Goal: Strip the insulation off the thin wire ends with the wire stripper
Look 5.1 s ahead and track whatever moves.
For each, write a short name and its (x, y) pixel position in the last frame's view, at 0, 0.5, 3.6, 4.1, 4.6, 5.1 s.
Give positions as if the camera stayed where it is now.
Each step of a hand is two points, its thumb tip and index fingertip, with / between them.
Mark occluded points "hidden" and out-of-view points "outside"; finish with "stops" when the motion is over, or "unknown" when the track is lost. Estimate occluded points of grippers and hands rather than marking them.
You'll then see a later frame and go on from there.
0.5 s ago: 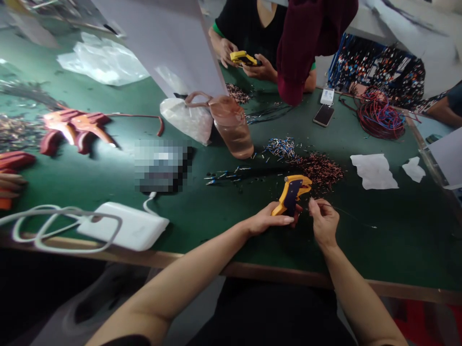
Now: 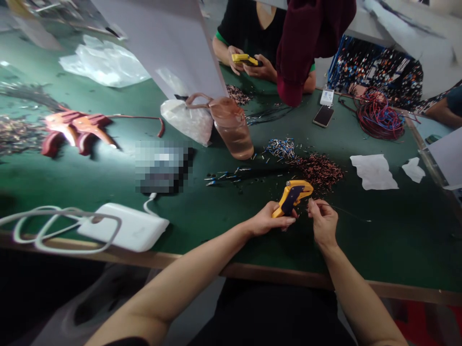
yellow and navy wire stripper: (292, 198) (278, 181) (264, 172) (265, 168) (261, 170) (266, 172)
thin black wire with white tip: (339, 209) (345, 207) (323, 211) hidden hidden hidden
left hand: (297, 223)/(293, 220) (285, 204)/(291, 194) (277, 194)/(280, 182) (279, 192)/(282, 179) (276, 191)/(280, 179) (278, 197)/(284, 184)
right hand: (310, 200)/(308, 209) (318, 194)/(317, 199) unknown

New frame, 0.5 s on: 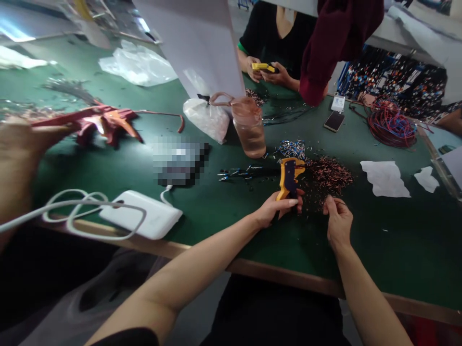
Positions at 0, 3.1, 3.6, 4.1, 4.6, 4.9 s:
yellow and navy wire stripper: (289, 180) (276, 170) (277, 166) (274, 168) (279, 170) (283, 176)
thin black wire with white tip: (355, 210) (333, 212) hidden hidden hidden hidden
left hand: (296, 202)/(301, 194) (288, 192)/(291, 182) (290, 191)/(292, 179) (287, 190)/(290, 178) (289, 195)/(295, 183) (291, 203)/(300, 190)

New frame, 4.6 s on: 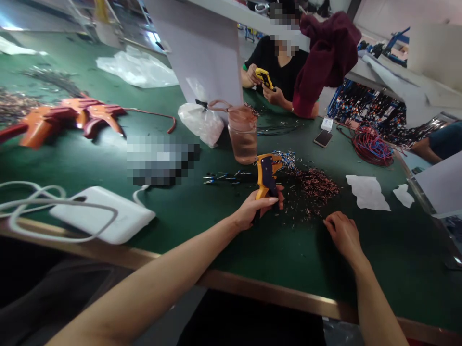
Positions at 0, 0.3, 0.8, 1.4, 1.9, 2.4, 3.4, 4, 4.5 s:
yellow and navy wire stripper: (268, 176) (272, 182) (279, 192) (286, 203) (284, 198) (288, 207) (283, 191) (285, 195) (282, 192)
thin black wire with white tip: hidden hidden (350, 234) (332, 244) (334, 217) (324, 228) (339, 223) (335, 221) (333, 224)
left hand: (276, 201)/(283, 191) (277, 209)/(288, 198) (280, 221)/(292, 206) (283, 232)/(293, 218) (282, 226)/(290, 214) (287, 234)/(290, 229) (282, 218)/(292, 207) (281, 223)/(294, 215) (279, 221)/(291, 213)
right hand: (326, 221)/(327, 225) (328, 219)/(326, 222) (321, 226)/(321, 231) (311, 238)/(307, 220) (312, 208)/(301, 212) (297, 220)/(291, 219) (318, 207)/(312, 217) (314, 212)/(309, 214) (304, 217)/(301, 219)

